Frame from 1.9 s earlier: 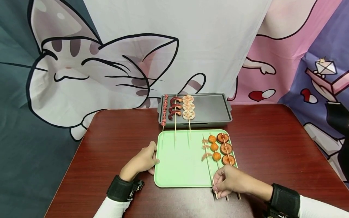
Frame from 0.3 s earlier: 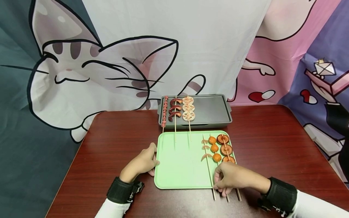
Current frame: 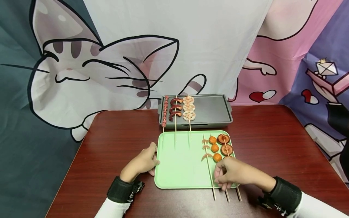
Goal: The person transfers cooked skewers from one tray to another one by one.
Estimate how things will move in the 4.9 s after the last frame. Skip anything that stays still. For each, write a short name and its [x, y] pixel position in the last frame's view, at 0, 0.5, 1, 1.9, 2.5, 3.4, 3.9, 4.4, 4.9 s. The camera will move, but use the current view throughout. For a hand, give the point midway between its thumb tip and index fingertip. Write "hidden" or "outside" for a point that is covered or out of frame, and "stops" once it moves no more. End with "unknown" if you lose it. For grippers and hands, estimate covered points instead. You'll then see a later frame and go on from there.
left hand: [155, 158] [155, 158] [155, 158] [155, 158] [155, 158] [155, 157] [152, 145] [155, 129] [166, 121]
right hand: [211, 182] [217, 163] [227, 145] [231, 157] stops

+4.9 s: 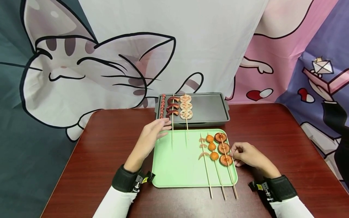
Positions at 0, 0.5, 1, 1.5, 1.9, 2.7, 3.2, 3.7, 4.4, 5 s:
lotus root skewer: [186, 113] [186, 113] [187, 113] [187, 113] [187, 113] [187, 112] [189, 113] [190, 116] [190, 122] [189, 132]
left hand: [163, 120] [181, 124] [184, 126] [185, 128] [186, 128] [186, 129] [187, 132] [188, 138] [188, 145] [187, 158]

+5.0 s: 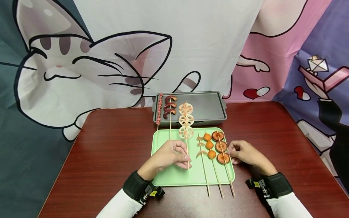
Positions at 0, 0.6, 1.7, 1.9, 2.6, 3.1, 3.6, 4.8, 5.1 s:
lotus root skewer: [187, 131] [189, 144] [190, 156] [190, 157] stops
left hand: [184, 157] [186, 171] [188, 183] [188, 183] [189, 183] [188, 180] [178, 164] [156, 120] [162, 123]

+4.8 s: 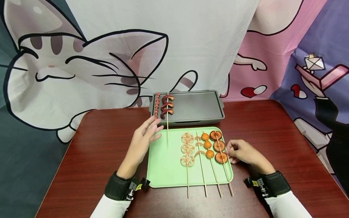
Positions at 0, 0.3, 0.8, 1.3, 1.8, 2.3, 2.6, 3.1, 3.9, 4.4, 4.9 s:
octopus tentacle skewer: [167, 111] [167, 111] [167, 111] [168, 112] [168, 112] [168, 112] [169, 111] [173, 112] [173, 123] [175, 131] [176, 142]
left hand: [153, 121] [159, 123] [165, 125] [164, 126] [166, 129] [165, 129] [166, 129] [169, 134] [170, 149] [171, 159] [173, 171]

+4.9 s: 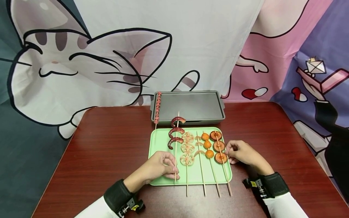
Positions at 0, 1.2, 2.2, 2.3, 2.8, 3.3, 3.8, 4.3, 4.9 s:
octopus tentacle skewer: [177, 141] [175, 153] stops
left hand: [173, 169] [172, 180] [172, 179] [171, 180] [171, 177] [164, 159] [152, 141] [145, 129] [149, 128]

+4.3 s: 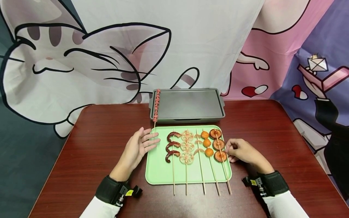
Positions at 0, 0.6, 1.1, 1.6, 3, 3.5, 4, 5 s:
red meat cube skewer: [156, 111] [156, 111] [157, 111] [157, 112] [154, 122] [157, 132] [156, 140] [157, 156]
left hand: [143, 128] [148, 126] [151, 128] [152, 130] [153, 150] [154, 161] [154, 171] [151, 186]

